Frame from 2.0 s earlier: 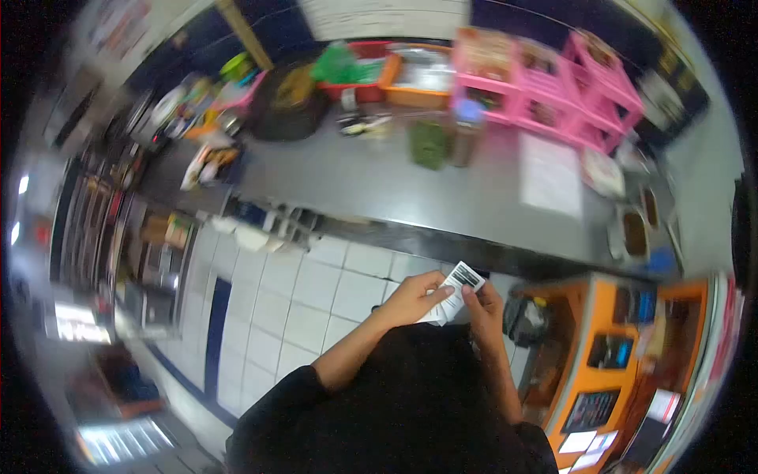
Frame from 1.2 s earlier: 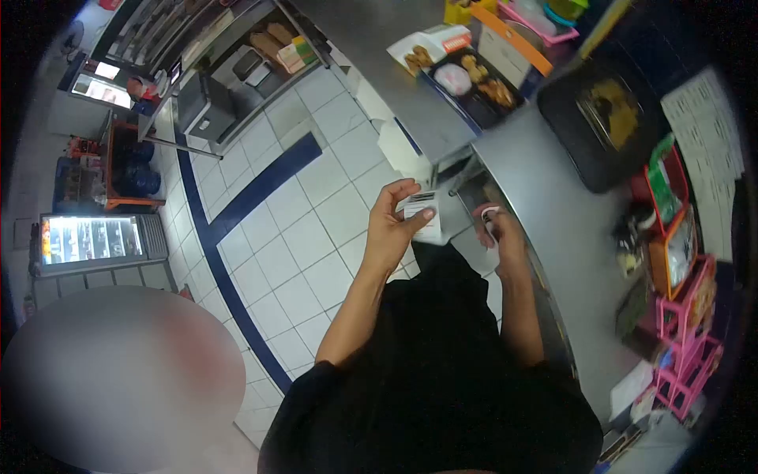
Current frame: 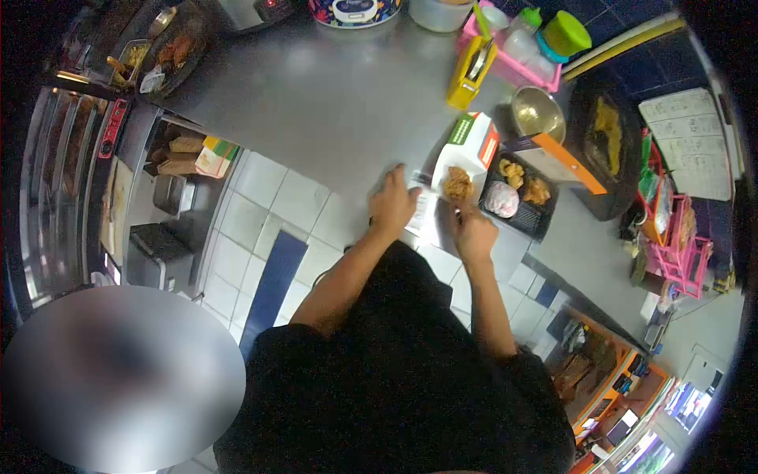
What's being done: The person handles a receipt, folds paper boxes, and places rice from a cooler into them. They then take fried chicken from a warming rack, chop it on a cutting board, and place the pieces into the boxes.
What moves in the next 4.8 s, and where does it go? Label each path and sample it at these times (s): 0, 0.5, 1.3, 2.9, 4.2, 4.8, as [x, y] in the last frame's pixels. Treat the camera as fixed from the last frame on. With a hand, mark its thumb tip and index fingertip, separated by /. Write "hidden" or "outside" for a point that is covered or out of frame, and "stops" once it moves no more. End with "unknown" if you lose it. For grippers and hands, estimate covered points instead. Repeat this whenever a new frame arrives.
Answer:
red and white paper box: hidden hidden hidden [90, 287] [81, 299] [70, 291]
left hand: [416, 185]/[400, 163] [352, 192]/[350, 191] [80, 289]/[81, 287] [75, 299]/[72, 298] [71, 320]/[73, 315] [66, 329]/[68, 323]
right hand: [451, 206]/[459, 203] [427, 192]/[432, 184] unknown

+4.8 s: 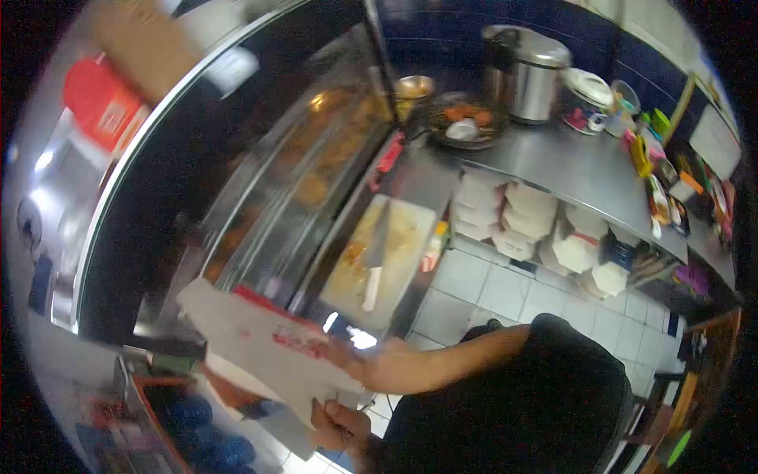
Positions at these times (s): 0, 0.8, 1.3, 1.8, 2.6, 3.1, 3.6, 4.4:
red and white paper box: [270, 344] [558, 160] [550, 151] [532, 140] [530, 140] [530, 140] hidden hidden
red and white paper box: hidden [607, 149] [600, 140] [603, 154] [606, 159] [605, 165] hidden hidden
cooler lid: [351, 376] [351, 376] [351, 376] [351, 376] [351, 376] [351, 376] [351, 376] [312, 412]
left hand: [326, 406]/[313, 395] [580, 146]/[574, 145] [557, 119]/[558, 110] [562, 134]/[563, 125] [594, 196]/[596, 191] [517, 267]/[509, 266] [430, 470]/[429, 463] [409, 467]/[407, 464]
right hand: [360, 374]/[325, 342] [608, 165]/[623, 159] [581, 177]/[589, 167] [599, 186]/[599, 181] [599, 191]/[600, 194] [587, 220]/[587, 211] [370, 354]/[374, 351] [319, 381]/[315, 382]

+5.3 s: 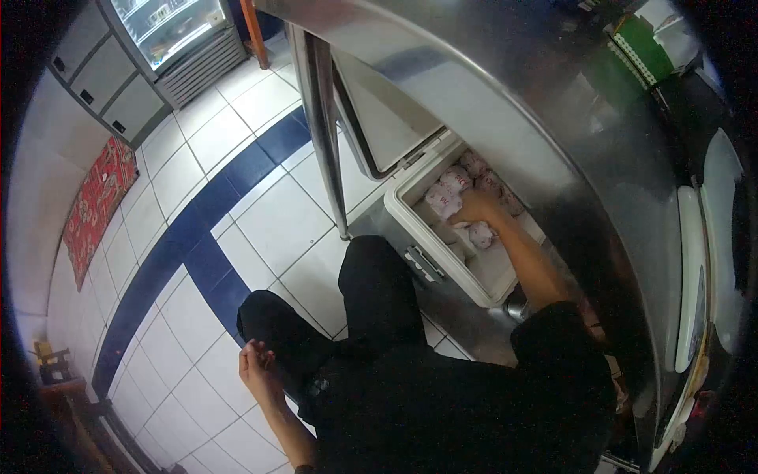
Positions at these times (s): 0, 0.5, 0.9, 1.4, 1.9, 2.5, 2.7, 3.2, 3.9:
wrapped rice ball: hidden hidden hidden hidden hidden [382, 294] [350, 342] [343, 345] [300, 334]
wrapped rice ball: hidden hidden hidden hidden hidden hidden hidden [464, 216] [341, 329]
left hand: [246, 343]/[253, 339] [277, 338]/[284, 337] [268, 327]/[274, 324] [270, 332]/[277, 331] [267, 328]/[274, 327] [382, 287]/[386, 257] [331, 326]/[351, 315] [321, 343]/[345, 325] [291, 315]/[327, 303]
right hand: [453, 218]/[463, 193] [452, 227]/[452, 207] [457, 243]/[452, 219] [476, 242]/[464, 227] [469, 256]/[467, 227] [467, 216]/[471, 218] [451, 224]/[460, 227] [451, 212]/[459, 211] [455, 216]/[453, 227]

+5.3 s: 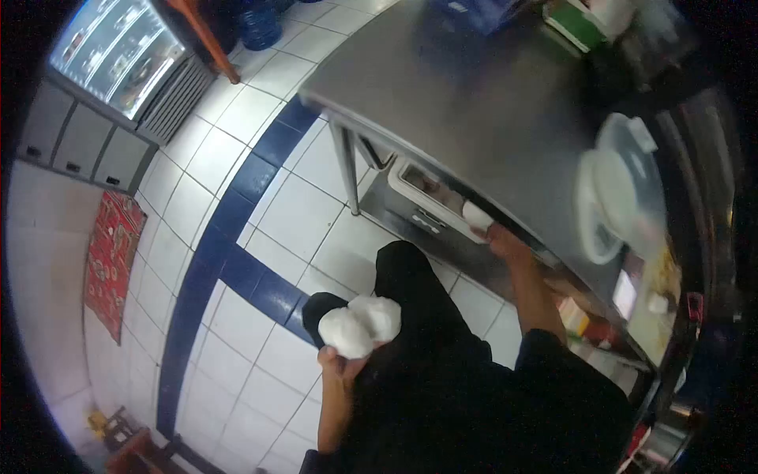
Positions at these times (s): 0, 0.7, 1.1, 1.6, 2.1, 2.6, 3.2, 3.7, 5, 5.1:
wrapped rice ball: [346, 333] [612, 437] hidden hidden outside hidden hidden hidden hidden hidden
wrapped rice ball: [377, 318] [601, 443] [647, 467] hidden outside hidden hidden hidden hidden hidden
wrapped rice ball: [477, 216] outside [644, 439] [644, 439] [644, 439] [644, 439] hidden hidden hidden hidden
white-handled kitchen knife: hidden [662, 292] [662, 292] [662, 292] [662, 292] [662, 292] [658, 290] [654, 276] stops
left hand: [326, 348]/[349, 306] [629, 442]/[620, 409] unknown
right hand: [501, 206]/[487, 199] outside/[623, 467] [647, 448]/[639, 440] unknown

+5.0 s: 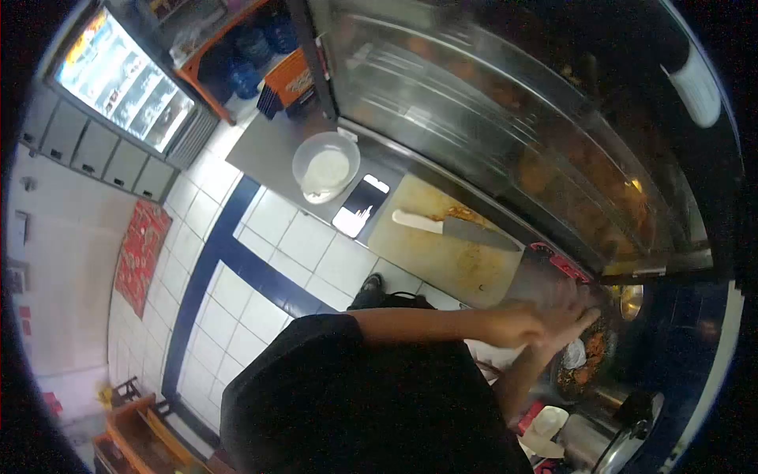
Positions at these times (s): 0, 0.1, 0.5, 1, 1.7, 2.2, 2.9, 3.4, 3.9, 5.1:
glass warmer door: [426, 95] [426, 95] [435, 96] [426, 84] [581, 167] [618, 203] stops
metal tray of fried chicken: [468, 73] [468, 73] [468, 73] [468, 73] [468, 73] [460, 67] [461, 85] [448, 76] [453, 73] [475, 100]
fried chicken piece: hidden hidden hidden hidden hidden hidden [495, 147] [550, 353] [551, 417] [551, 417]
left hand: [532, 337]/[536, 329] [510, 256]/[514, 245] [330, 55]/[321, 55] [339, 54]/[324, 56] [519, 131]/[512, 128] [424, 52]/[422, 60] [389, 91]/[412, 102] [388, 89]/[404, 99] [410, 109]/[426, 124] [409, 112]/[419, 118]
right hand: [596, 310]/[584, 286] [602, 310]/[590, 286] [584, 315]/[579, 299] [582, 307]/[574, 292] [550, 272]/[540, 263] [475, 186]/[483, 166] [532, 147]/[511, 139] [567, 431]/[567, 435] [553, 264]/[556, 246] [580, 461]/[581, 461]

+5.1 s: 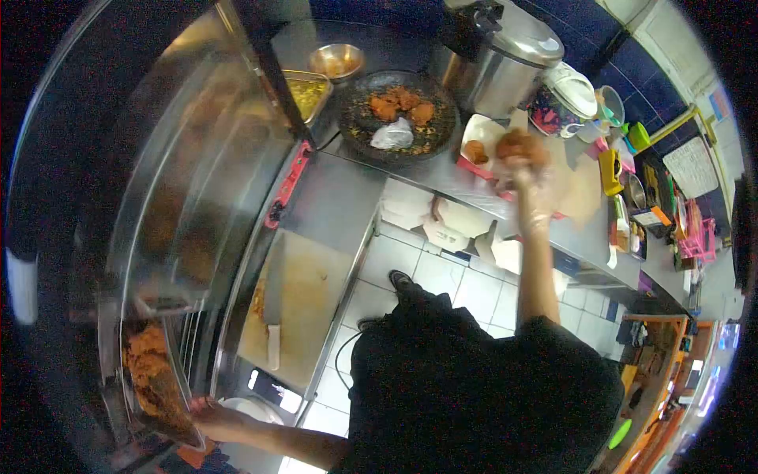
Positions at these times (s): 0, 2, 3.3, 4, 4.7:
white-handled kitchen knife: [275, 314] [275, 314] [275, 314] [273, 297] [292, 324]
metal tray of fried chicken: [158, 379] [134, 372] [138, 360] stops
fried chicken piece: [521, 149] hidden hidden [401, 229] [296, 287]
left hand: [186, 415]/[187, 398] [162, 399]/[170, 391] [362, 257]/[357, 252] [275, 332]/[260, 328] [308, 369]/[296, 368]
right hand: [516, 152]/[519, 140] [237, 328]/[235, 285] [516, 177]/[516, 170] [394, 237]/[388, 226] [307, 291]/[285, 270]

